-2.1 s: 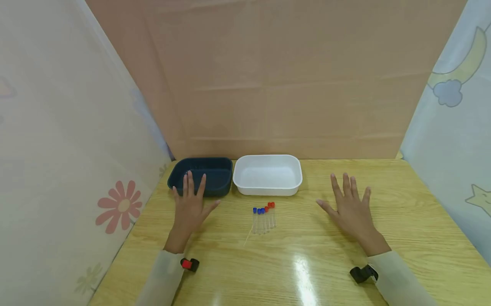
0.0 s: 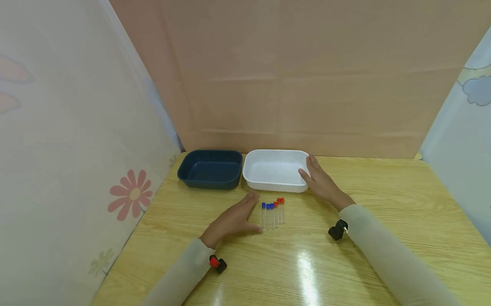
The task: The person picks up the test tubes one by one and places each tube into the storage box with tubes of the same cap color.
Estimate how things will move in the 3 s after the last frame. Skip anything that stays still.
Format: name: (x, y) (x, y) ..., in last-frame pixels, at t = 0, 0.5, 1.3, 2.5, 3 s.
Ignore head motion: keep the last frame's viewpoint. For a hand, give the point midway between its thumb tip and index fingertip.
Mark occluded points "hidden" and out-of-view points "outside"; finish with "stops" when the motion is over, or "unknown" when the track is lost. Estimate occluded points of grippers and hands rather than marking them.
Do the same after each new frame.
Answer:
blue-capped test tube: (264, 216) (264, 216) (260, 216) (222, 183) (210, 166)
left hand: (264, 214) (268, 216) (266, 218) (224, 185) (212, 166)

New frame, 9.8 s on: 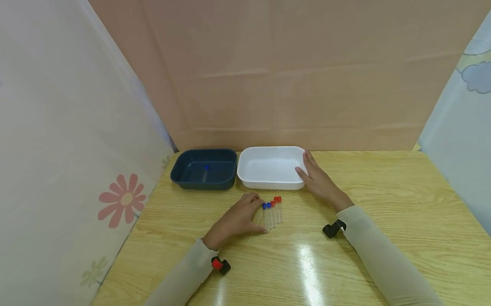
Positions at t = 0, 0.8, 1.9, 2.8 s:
blue-capped test tube: (265, 217) (253, 210) (230, 183) (215, 167)
left hand: (270, 219) (257, 212) (233, 184) (217, 168)

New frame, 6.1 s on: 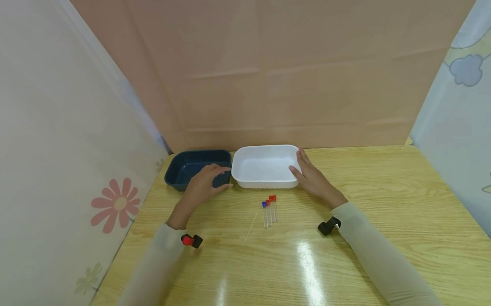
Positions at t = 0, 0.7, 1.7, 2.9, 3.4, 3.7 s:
blue-capped test tube: (265, 215) (265, 215) (265, 215) (239, 193) (221, 170) (217, 162)
left hand: (234, 180) (265, 211) (271, 218) (243, 195) (224, 172) (220, 163)

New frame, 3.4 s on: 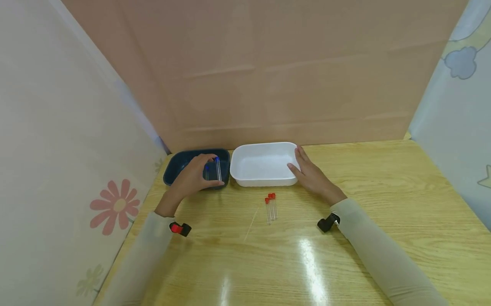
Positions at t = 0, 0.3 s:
left hand: (222, 171) (218, 162)

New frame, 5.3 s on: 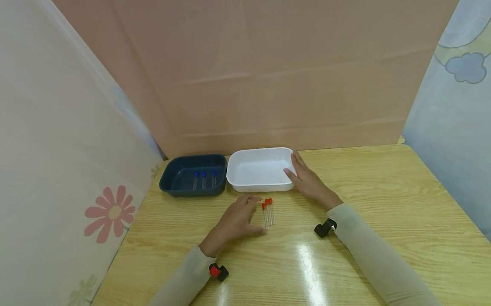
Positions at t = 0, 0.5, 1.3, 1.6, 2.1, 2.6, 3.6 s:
red-capped test tube: (265, 217) (265, 217) (265, 216) (264, 216) (263, 216) (259, 213) (251, 203)
left hand: (268, 217) (270, 218) (270, 219) (270, 219) (268, 218) (264, 216) (255, 206)

